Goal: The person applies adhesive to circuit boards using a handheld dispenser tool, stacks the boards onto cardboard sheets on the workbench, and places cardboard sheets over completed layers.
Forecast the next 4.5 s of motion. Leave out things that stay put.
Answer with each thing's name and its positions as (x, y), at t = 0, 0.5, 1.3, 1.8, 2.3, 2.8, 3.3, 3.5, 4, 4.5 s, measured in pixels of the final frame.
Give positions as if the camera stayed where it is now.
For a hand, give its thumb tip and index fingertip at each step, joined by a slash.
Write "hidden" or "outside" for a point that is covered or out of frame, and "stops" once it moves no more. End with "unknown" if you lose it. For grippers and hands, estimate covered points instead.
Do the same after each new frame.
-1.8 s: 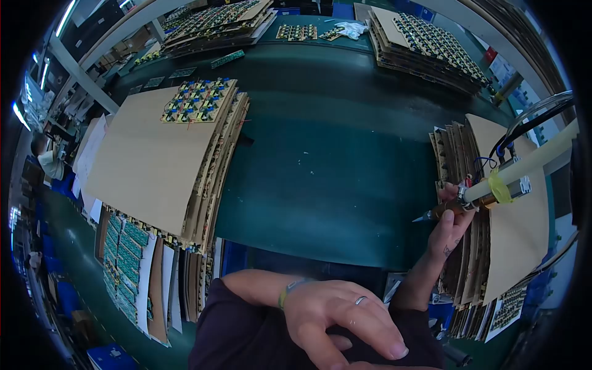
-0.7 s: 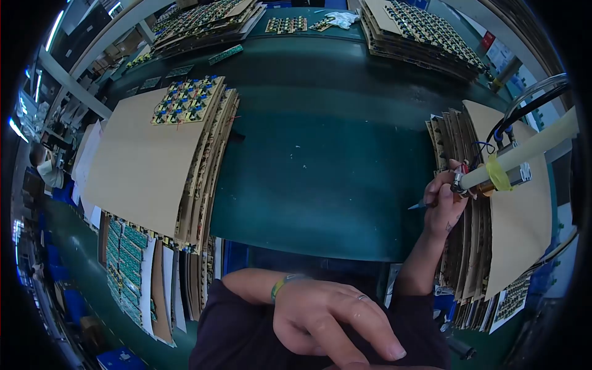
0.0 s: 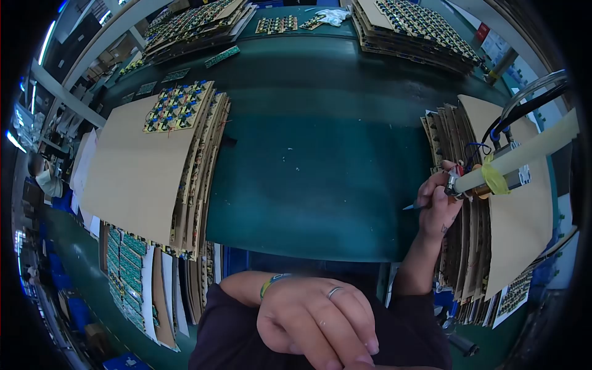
adhesive dispenser with blue nozzle: (462, 186) (462, 185) (462, 184) (461, 185) (461, 185) (462, 184) (469, 191) (472, 191) (462, 194) (448, 244)
rectangular circuit board: (222, 56) (222, 56) (222, 56) (222, 56) (222, 56) (222, 56) (222, 56) (260, 22) (361, 73) (320, 228)
left hand: outside outside outside outside outside (310, 356)/(329, 349) (287, 52)/(288, 48) (256, 50)/(253, 41) (364, 88)/(356, 61) (325, 249)/(321, 205)
right hand: (440, 186)/(444, 159) (440, 186)/(444, 160) (438, 186)/(444, 159) (440, 185)/(443, 158) (438, 184)/(443, 159) (439, 186)/(444, 160) (440, 186)/(448, 159) (440, 182)/(450, 163) (434, 195)/(440, 161) (410, 250)/(411, 201)

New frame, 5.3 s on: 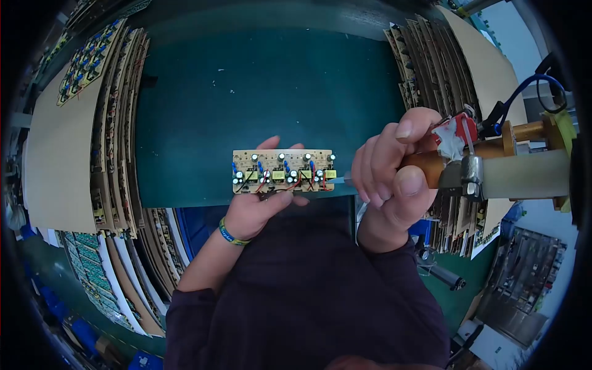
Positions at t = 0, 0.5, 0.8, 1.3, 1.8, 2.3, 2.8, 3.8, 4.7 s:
adhesive dispenser with blue nozzle: (481, 175) (481, 172) (483, 168) (482, 171) (485, 175) (480, 183) (485, 183) (482, 188) (477, 213)
rectangular circuit board: (284, 171) (282, 172) (285, 174) (290, 176) (292, 175) (296, 177) (299, 177) (304, 181) (311, 183)
left hand: (292, 192)/(277, 139) (293, 191)/(277, 138) (296, 195)/(278, 140) (296, 194)/(284, 142) (300, 193)/(286, 144) (302, 197)/(291, 148) (305, 197)/(292, 147) (310, 202)/(300, 152) (318, 206)/(305, 155)
right hand: (409, 177)/(400, 114) (407, 177)/(397, 94) (399, 175)/(394, 83) (409, 177)/(391, 90) (407, 179)/(388, 85) (399, 192)/(385, 119) (404, 191)/(381, 92) (405, 196)/(388, 89) (391, 223)/(375, 144)

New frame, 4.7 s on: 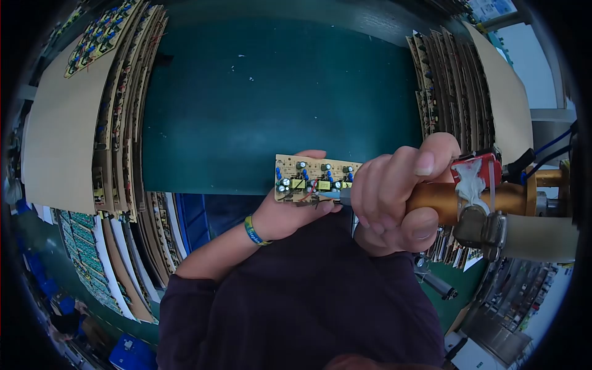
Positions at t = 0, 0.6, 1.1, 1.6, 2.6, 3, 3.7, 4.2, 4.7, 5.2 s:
adhesive dispenser with blue nozzle: (500, 225) (504, 224) (502, 225) (512, 229) (499, 254) (504, 249) (502, 252) (513, 214) (507, 216) (510, 208)
rectangular circuit board: (320, 180) (320, 182) (323, 184) (327, 184) (331, 188) stops
left hand: (332, 205)/(324, 152) (332, 207)/(324, 153) (335, 210)/(330, 159) (338, 209)/(332, 160) (342, 213)/(337, 164) (342, 214)/(339, 165) (345, 218)/(342, 167) (341, 215)/(336, 165) stops
right hand: (425, 228)/(415, 152) (429, 240)/(423, 124) (430, 240)/(423, 118) (431, 250)/(428, 119) (415, 268)/(418, 159) (410, 263)/(416, 113) (418, 267)/(421, 154) (436, 229)/(422, 98) (437, 221)/(420, 101) (444, 215)/(433, 104)

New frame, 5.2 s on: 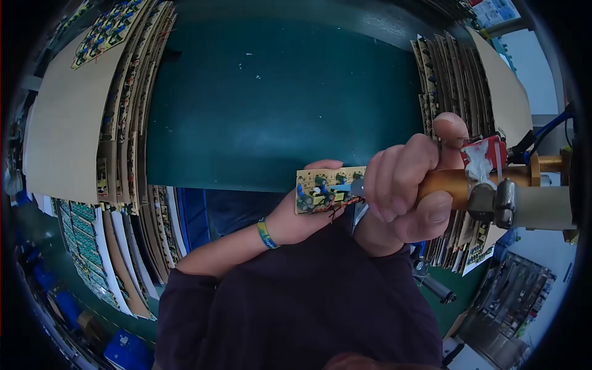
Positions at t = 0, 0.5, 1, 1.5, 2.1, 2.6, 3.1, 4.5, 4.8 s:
adhesive dispenser with blue nozzle: (510, 199) (504, 198) (505, 199) (503, 180) (501, 184) (501, 172) (498, 172) (494, 113) (490, 107)
rectangular circuit board: (337, 189) (333, 188) (332, 188) (328, 185) (325, 186) (320, 183) (320, 184) (51, 57) (74, 48)
left hand: (341, 212)/(341, 163) (336, 209)/(340, 162) (337, 209)/(339, 162) (336, 209)/(332, 162) (336, 209)/(330, 160) (334, 207)/(324, 155) (335, 209)/(325, 156) unknown
right hand: (447, 205)/(436, 102) (446, 202)/(441, 128) (452, 201)/(443, 117) (459, 183)/(449, 114) (458, 185)/(448, 113) (466, 174)/(455, 108) (464, 173)/(454, 115) (462, 106)/(459, 72) (461, 102)/(459, 64)

